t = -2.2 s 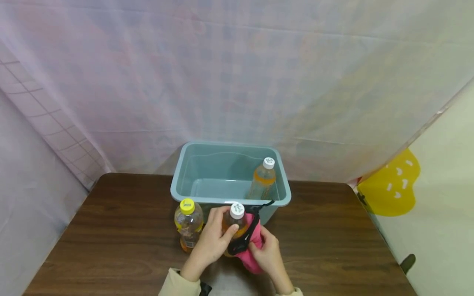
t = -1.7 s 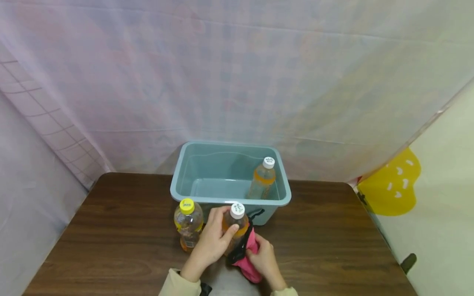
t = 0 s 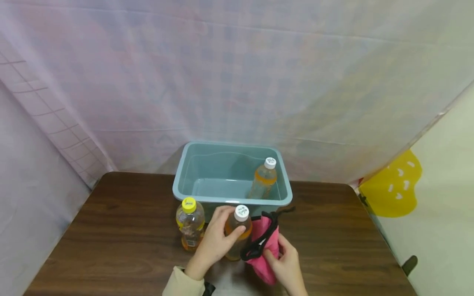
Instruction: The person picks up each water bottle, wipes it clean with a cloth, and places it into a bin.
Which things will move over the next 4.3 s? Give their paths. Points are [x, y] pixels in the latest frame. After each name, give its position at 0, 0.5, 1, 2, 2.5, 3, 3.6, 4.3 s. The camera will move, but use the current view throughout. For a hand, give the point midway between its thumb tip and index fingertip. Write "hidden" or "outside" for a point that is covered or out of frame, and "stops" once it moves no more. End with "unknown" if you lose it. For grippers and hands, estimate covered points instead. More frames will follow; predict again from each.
pink cloth with black trim: [263, 246] [258, 229] [253, 244] [249, 258] [253, 247] [254, 229] [255, 243] [249, 261]
right hand: [270, 240] [262, 224] [260, 236] [257, 244] [259, 238] [260, 226] [261, 235] [258, 248]

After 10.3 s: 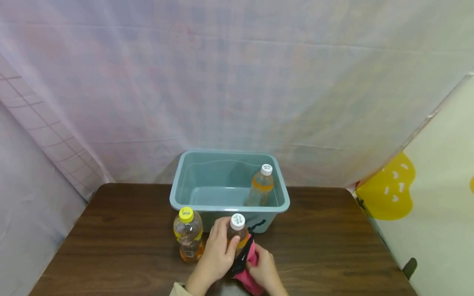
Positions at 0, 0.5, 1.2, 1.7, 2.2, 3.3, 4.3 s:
pink cloth with black trim: [247, 264] [247, 265] [250, 235] [253, 249] [246, 267] [252, 236] [247, 264]
right hand: [253, 250] [253, 252] [257, 232] [256, 243] [253, 254] [258, 236] [252, 255]

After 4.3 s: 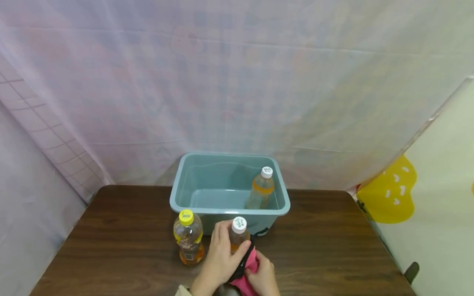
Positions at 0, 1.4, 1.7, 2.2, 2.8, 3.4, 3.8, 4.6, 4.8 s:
pink cloth with black trim: [247, 267] [266, 254] [260, 236] [254, 238] [249, 266] [250, 265] [255, 243] [250, 261] [248, 268]
right hand: [253, 258] [272, 251] [266, 232] [260, 234] [255, 254] [256, 252] [260, 238] [255, 251] [254, 255]

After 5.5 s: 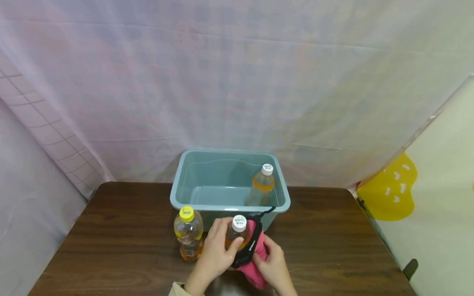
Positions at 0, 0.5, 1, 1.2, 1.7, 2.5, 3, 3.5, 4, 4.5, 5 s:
pink cloth with black trim: [254, 250] [254, 237] [251, 257] [248, 265] [257, 260] [292, 267] stops
right hand: [258, 244] [258, 233] [255, 247] [254, 253] [263, 254] [301, 267] [296, 265] [298, 257] [296, 212] [283, 209] [284, 208]

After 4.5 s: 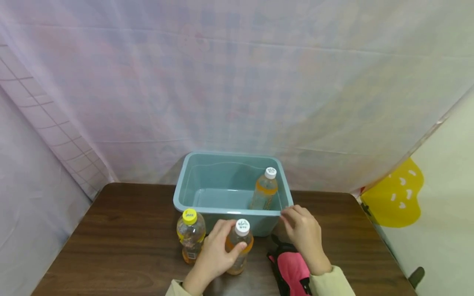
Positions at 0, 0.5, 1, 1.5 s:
white-capped bottle with orange label: [240, 246] [240, 247] [237, 236] [238, 197]
left hand: [250, 230] [251, 230] [250, 218] [250, 177]

